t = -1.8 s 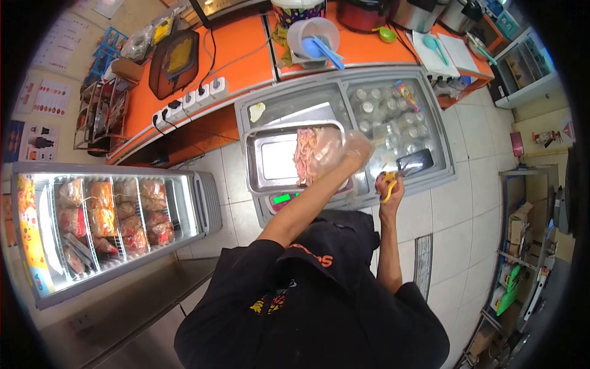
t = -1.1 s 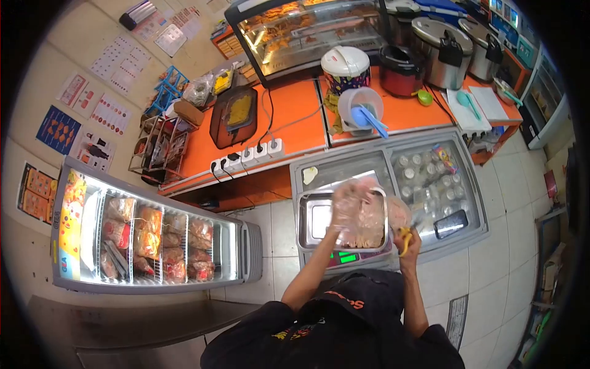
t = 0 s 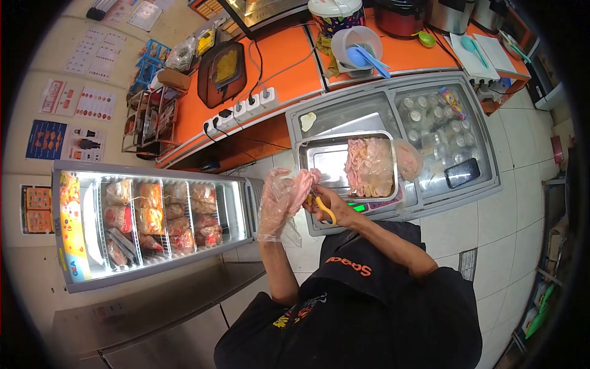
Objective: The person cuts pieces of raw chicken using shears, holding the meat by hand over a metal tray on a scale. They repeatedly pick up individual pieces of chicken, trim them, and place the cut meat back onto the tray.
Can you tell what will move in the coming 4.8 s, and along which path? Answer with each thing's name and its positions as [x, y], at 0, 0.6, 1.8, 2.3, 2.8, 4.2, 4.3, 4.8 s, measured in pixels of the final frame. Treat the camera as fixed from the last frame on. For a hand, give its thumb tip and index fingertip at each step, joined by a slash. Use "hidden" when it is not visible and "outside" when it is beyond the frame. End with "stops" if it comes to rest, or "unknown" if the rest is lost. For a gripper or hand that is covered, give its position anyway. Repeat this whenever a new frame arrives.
yellow-handled shears: [317, 200] [315, 210] [311, 201] [311, 196] [316, 192] [370, 209] [355, 215] [314, 207]
raw chicken piece: [304, 184] [293, 200] [300, 190] [299, 182] [305, 181] [338, 174] [332, 174] [299, 192]
left hand: [296, 193]/[288, 172] [283, 206]/[273, 166] [308, 193]/[302, 193] [304, 181]/[301, 174] [312, 182]/[310, 173] [332, 172]/[329, 152] [333, 169]/[328, 149] [298, 200]/[282, 168]
right hand: [312, 216]/[305, 198] [312, 221]/[299, 212] [301, 214]/[305, 207] [306, 209]/[308, 206] [310, 201]/[313, 201] [363, 220]/[369, 215] [350, 227]/[352, 223] [307, 228]/[303, 209]

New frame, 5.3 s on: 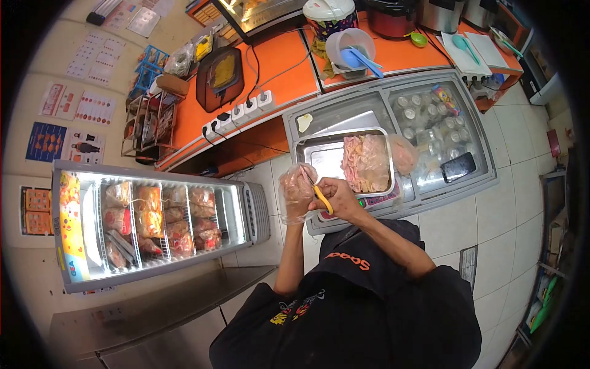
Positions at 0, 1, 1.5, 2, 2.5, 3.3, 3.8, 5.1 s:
yellow-handled shears: [316, 190] [318, 189] [366, 154] [402, 175] [419, 172] [420, 180] [374, 193] [314, 206]
raw chicken piece: [305, 179] [308, 176] [323, 171] [344, 161] [348, 149] stops
raw chicken piece: hidden hidden hidden hidden hidden [404, 152] [331, 143] [296, 192]
left hand: [306, 174]/[303, 168] [316, 178]/[310, 177] [324, 181]/[321, 171] [350, 170]/[342, 152] [372, 165]/[370, 149] [411, 162]/[407, 159] [336, 136]/[327, 123] [296, 190]/[304, 185]
right hand: [309, 209]/[317, 197] [310, 201]/[317, 196] [355, 165]/[365, 160] [389, 180]/[402, 178] [405, 176]/[418, 175] [408, 186]/[418, 183] [370, 208]/[365, 192] [307, 232]/[300, 204]

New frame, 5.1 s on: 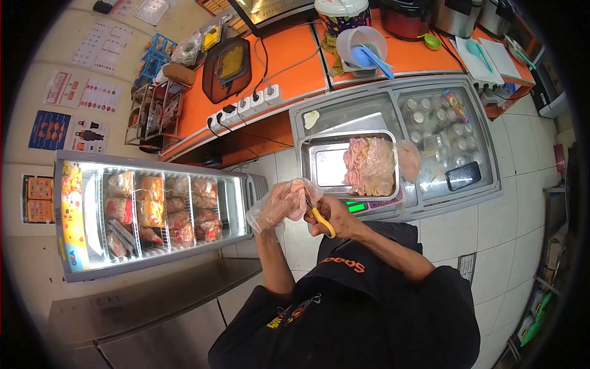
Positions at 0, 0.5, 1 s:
yellow-handled shears: [315, 212] [320, 199] [323, 196]
raw chicken piece: [298, 197] [307, 177] [306, 175]
left hand: [297, 196]/[306, 190] [308, 184]/[310, 185] [313, 187]/[311, 175]
right hand: [306, 238]/[301, 208] [310, 216]/[319, 205] [314, 209]/[316, 203]

